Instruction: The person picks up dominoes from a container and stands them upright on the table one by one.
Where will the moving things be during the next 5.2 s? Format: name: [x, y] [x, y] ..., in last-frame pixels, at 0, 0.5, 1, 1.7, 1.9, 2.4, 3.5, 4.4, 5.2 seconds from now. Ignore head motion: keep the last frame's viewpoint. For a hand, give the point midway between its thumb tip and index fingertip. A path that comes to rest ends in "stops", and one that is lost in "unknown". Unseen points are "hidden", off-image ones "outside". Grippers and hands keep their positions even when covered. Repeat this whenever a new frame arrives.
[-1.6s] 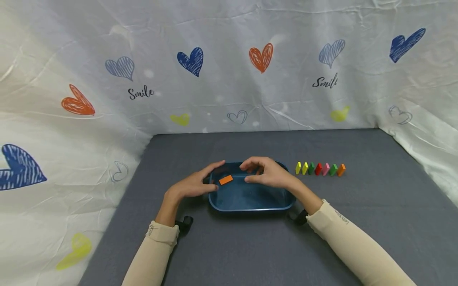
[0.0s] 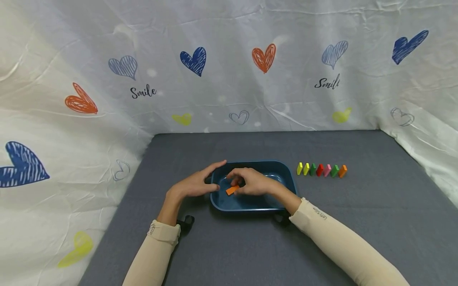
orange domino: [233, 190] [232, 199] [233, 206] hidden hidden hidden [237, 207] [272, 179] [332, 156]
right hand: [229, 187] [230, 196] [230, 199] [228, 207] [228, 209] [232, 206] [236, 209] [270, 181] [329, 157]

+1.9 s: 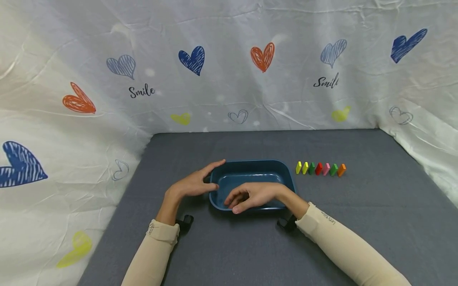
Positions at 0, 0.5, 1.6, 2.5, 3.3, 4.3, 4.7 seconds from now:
orange domino: hidden hidden [236, 206] [271, 178] [331, 155] [353, 168] [349, 170]
right hand: [227, 208] [231, 206] [235, 209] [269, 180] [328, 156] [351, 167] [347, 170]

